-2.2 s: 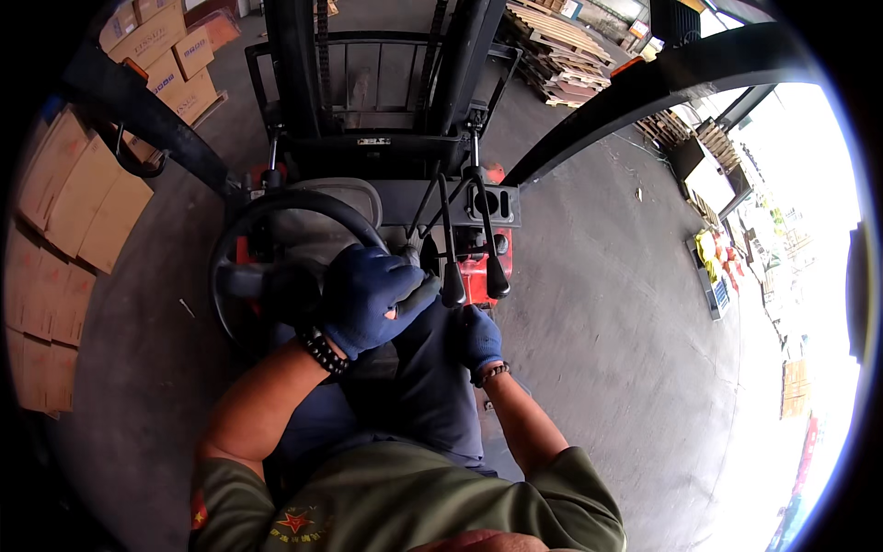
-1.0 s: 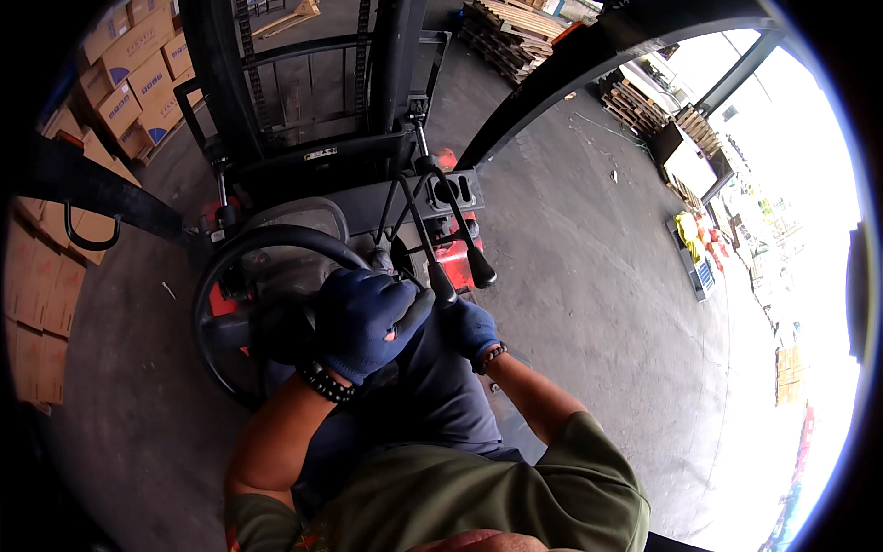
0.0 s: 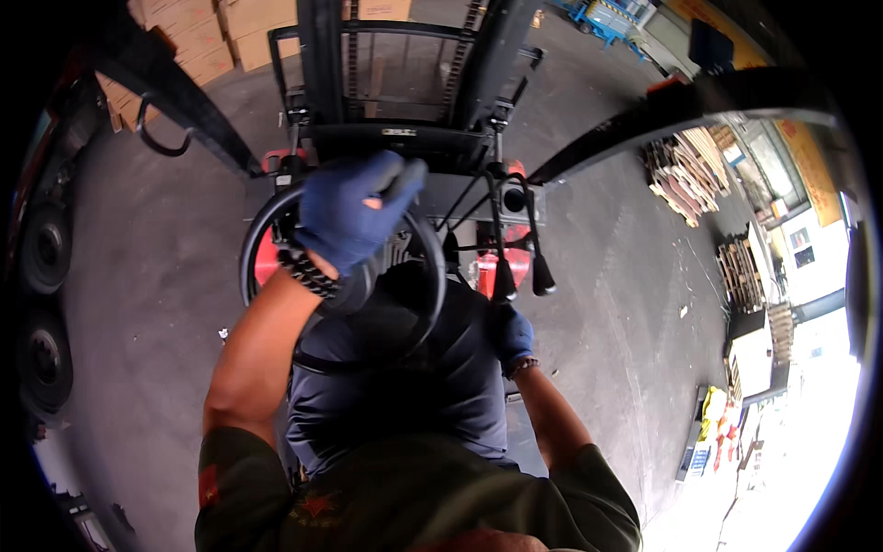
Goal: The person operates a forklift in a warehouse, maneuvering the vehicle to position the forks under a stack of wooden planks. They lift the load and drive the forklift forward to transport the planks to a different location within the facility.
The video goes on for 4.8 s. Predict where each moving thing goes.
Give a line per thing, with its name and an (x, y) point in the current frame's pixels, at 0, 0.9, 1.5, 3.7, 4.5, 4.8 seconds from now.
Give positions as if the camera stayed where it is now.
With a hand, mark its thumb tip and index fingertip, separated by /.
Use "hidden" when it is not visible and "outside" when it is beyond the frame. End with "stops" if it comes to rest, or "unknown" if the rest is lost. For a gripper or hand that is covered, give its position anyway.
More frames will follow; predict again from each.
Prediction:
black steering wheel: (342, 276) (684, 335) (670, 396) (693, 482) outside outside
red and black forklift: (407, 193) (690, 306) (678, 347) (705, 447) outside outside
left hand: (412, 170)/(389, 183) (689, 316)/(686, 322) (670, 414)/(667, 419) (692, 497)/(690, 496) outside outside
right hand: (488, 310)/(493, 310) (645, 319)/(642, 321) (667, 362)/(663, 362) (696, 448)/(693, 446) (681, 518)/(679, 517) (633, 525)/(631, 523)

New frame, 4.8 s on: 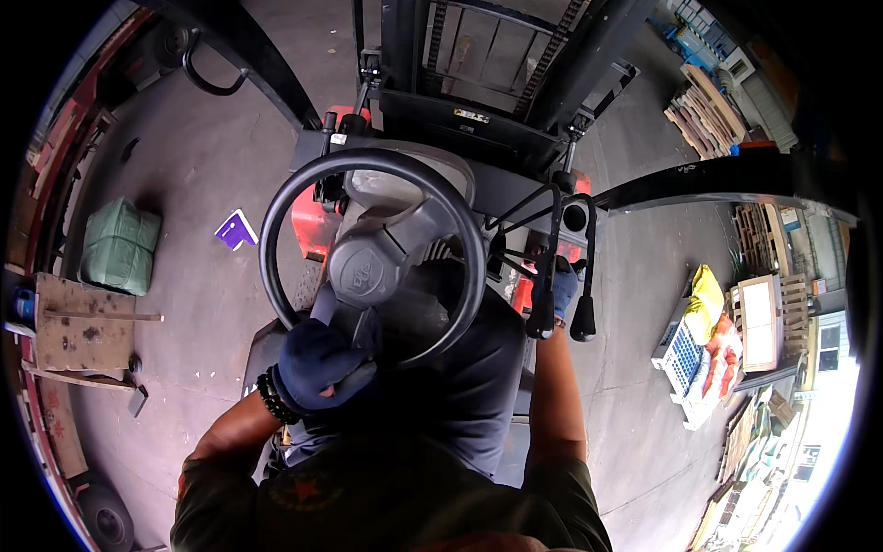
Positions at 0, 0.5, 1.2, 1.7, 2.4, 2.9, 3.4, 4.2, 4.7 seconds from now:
black steering wheel: (373, 262) (786, 328) outside hidden (762, 509) hidden hidden outside hidden
red and black forklift: (453, 172) (804, 259) (778, 489) hidden (785, 475) hidden hidden outside hidden
black hydraulic control lever: (541, 315) (541, 315) (541, 315) (541, 315) (541, 315) (541, 315) (541, 315) outside hidden
left hand: (389, 373)/(384, 364) (806, 303)/(805, 299) outside unknown
right hand: (559, 259)/(557, 263) (723, 280)/(713, 285) (761, 426)/(759, 420) (784, 510)/(789, 498) (764, 433)/(771, 418) (730, 499)/(736, 486) (742, 520)/(743, 515) outside unknown

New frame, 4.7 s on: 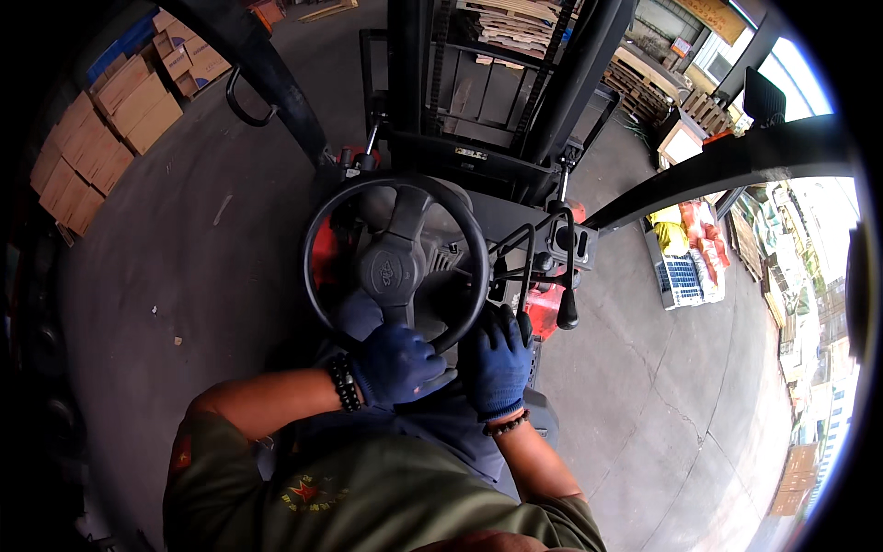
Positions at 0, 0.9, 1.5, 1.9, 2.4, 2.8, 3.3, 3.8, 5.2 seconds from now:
black steering wheel: (395, 266) (417, 268) (424, 258) (377, 264) (402, 266) (414, 255) (397, 257) (427, 255) (405, 262)
red and black forklift: (455, 210) (474, 213) (501, 215) (459, 208) (463, 206) (471, 212) (464, 197) stops
black hydraulic control lever: (521, 324) (540, 325) (544, 333) (507, 323) (529, 331) (542, 333) (528, 314) (552, 311) (572, 225)
black hydraulic control lever: (567, 309) (567, 309) (567, 309) (567, 309) (567, 309) (567, 309) (567, 309) (567, 309) (580, 269)
left hand: (450, 373)/(427, 370) (412, 341)/(393, 345) (512, 173)/(494, 182) (303, 213)/(308, 220) (436, 369)/(418, 368) (539, 196)/(510, 205) (323, 209)/(321, 223) (458, 141)/(443, 149) (336, 169)/(342, 179)
right hand: (472, 343)/(480, 320) (490, 340)/(497, 321) (495, 344)/(502, 330) (459, 334)/(467, 323) (476, 341)/(485, 330) (491, 341)/(499, 328) (480, 321)/(488, 315) (501, 327)/(509, 309) (562, 219)/(565, 212)

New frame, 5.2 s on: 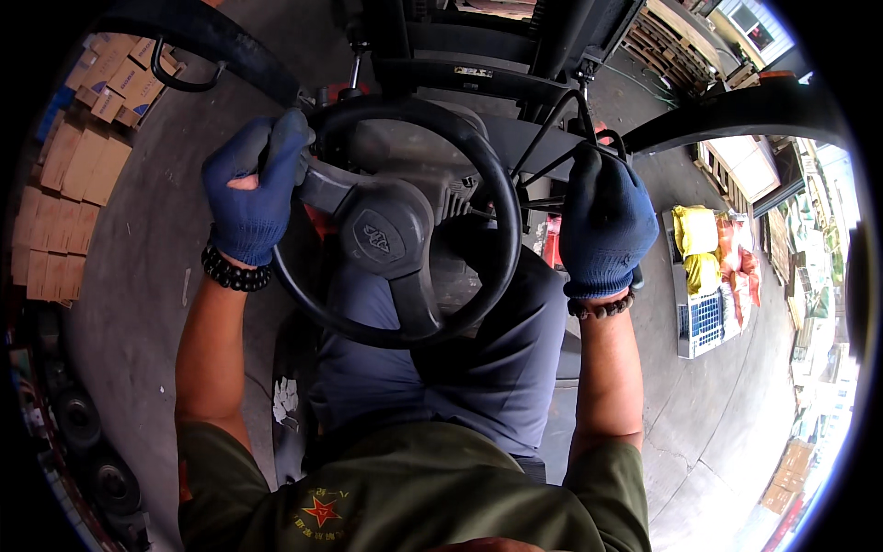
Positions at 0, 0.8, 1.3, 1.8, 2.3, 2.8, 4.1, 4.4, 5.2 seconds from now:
black steering wheel: (390, 224) (406, 221) (401, 216) (415, 203) (421, 193) (419, 211) (419, 202) (417, 203) (387, 178)
red and black forklift: (462, 138) (462, 130) (455, 134) (459, 133) (462, 120) (463, 139) (466, 128) (468, 127) (468, 117)
black hydraulic control lever: (590, 172) (577, 181) (574, 186) (572, 180) (571, 204) (567, 236) (575, 226) (541, 208) (541, 208)
black hydraulic control lever: (628, 255) (628, 261) (618, 261) (614, 243) (617, 223) (617, 223) (617, 223) (617, 223) (583, 201)
left hand: (294, 125)/(305, 135) (446, 90)/(423, 107) (567, 200)/(525, 201) (573, 214)/(537, 215) (569, 239)/(540, 235) (572, 255)/(540, 258) (566, 258)/(537, 259) (566, 264)/(533, 269) (518, 187)/(490, 195)
right hand: (578, 164)/(583, 156) (564, 148)/(568, 149) (552, 177)/(557, 163) (553, 182)/(560, 165) (531, 231)/(534, 209) (525, 265)/(539, 239) (550, 250)/(561, 214) (564, 263)/(568, 245) (580, 207)/(560, 209)

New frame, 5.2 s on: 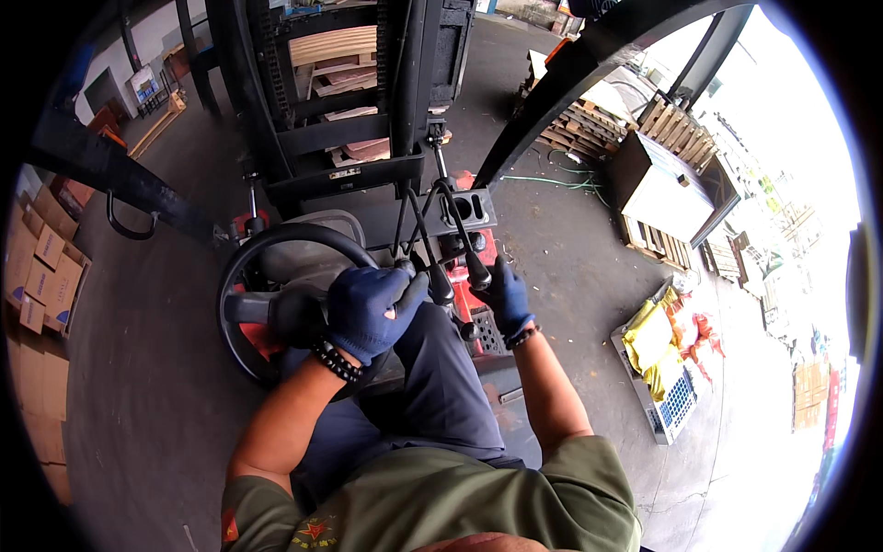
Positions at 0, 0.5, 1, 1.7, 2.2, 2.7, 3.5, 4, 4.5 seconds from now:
black steering wheel: (304, 308) (307, 328) (306, 347) (304, 369) (333, 404) (334, 470) (313, 475) (320, 470) (289, 451)
red and black forklift: (356, 228) (348, 239) (347, 246) (352, 274) (376, 302) (378, 383) (374, 389) (379, 383) (369, 358)
black hydraulic control lever: (477, 270) (470, 296) (489, 332) (505, 370) outside stops
stack of wooden planks: (334, 46) (307, 53) (263, 39) (276, 97) (290, 180) (285, 265) (355, 550) (370, 133) (322, 292)
left hand: (420, 276)/(398, 292) (244, 235)/(247, 244) (374, 428)/(356, 444) (227, 281)/(235, 294) (241, 427)/(251, 425) (331, 351)/(327, 353) (215, 460)/(223, 458) (446, 527)/(428, 528) (198, 459)/(207, 457)
right hand: (484, 262)/(466, 270) (468, 285)/(461, 291) (485, 302)/(474, 293) (503, 290)/(483, 284) (501, 374)/(493, 375) (490, 380)/(491, 380) (483, 356)/(481, 362) (477, 309)/(475, 317) (473, 335)/(476, 317)

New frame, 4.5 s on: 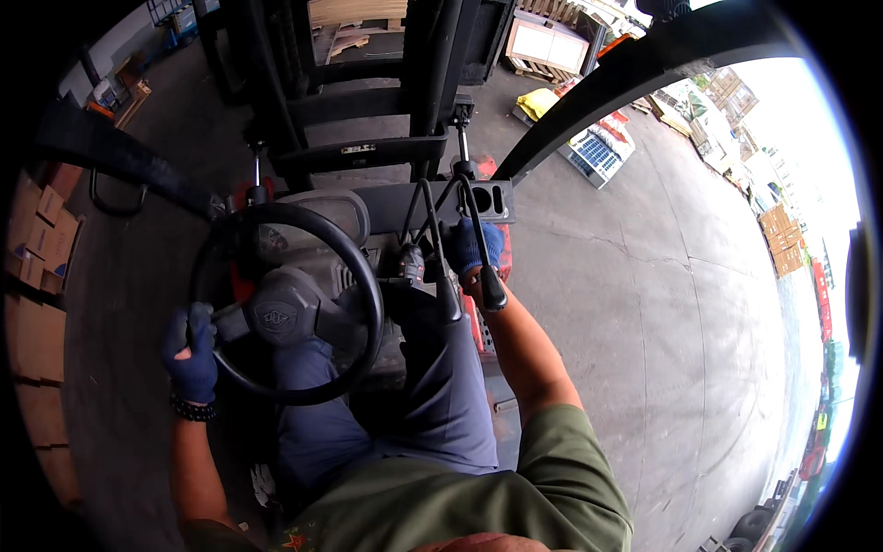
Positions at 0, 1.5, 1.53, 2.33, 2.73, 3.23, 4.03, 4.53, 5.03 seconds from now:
black steering wheel: (286, 304) (333, 287) (330, 287) (411, 281) (425, 261) (422, 265) (395, 272) (385, 276) (366, 276)
red and black forklift: (362, 210) (348, 215) (347, 213) (374, 213) (381, 207) (382, 208) (378, 208) (370, 212) (362, 213)
black hydraulic control lever: (448, 298) (448, 298) (448, 298) (538, 291) (557, 256) (549, 223) (515, 205) (505, 200) hidden
black hydraulic control lever: (493, 288) (493, 288) (493, 288) (493, 288) (493, 288) (493, 288) (484, 238) (479, 242) (468, 258)
stack of wooden planks: (359, 11) (371, 16) (368, 16) (374, 10) (388, 4) (377, 11) (378, 13) (378, 18) (374, 20)
left hand: (199, 308)/(208, 310) (476, 203)/(446, 217) (464, 178)/(433, 195) (540, 352)/(522, 357) (575, 278)/(564, 283) (585, 247)/(565, 256) (556, 233)/(530, 249) (542, 231)/(516, 251) (516, 201)/(487, 221)
right hand: (454, 222)/(457, 209) (506, 336)/(500, 321) (508, 327)/(502, 310) (544, 311)/(538, 300) (558, 296)/(561, 273) (555, 266)/(564, 243) (540, 186)/(535, 185) (523, 191)/(522, 187) (510, 223)/(513, 210)

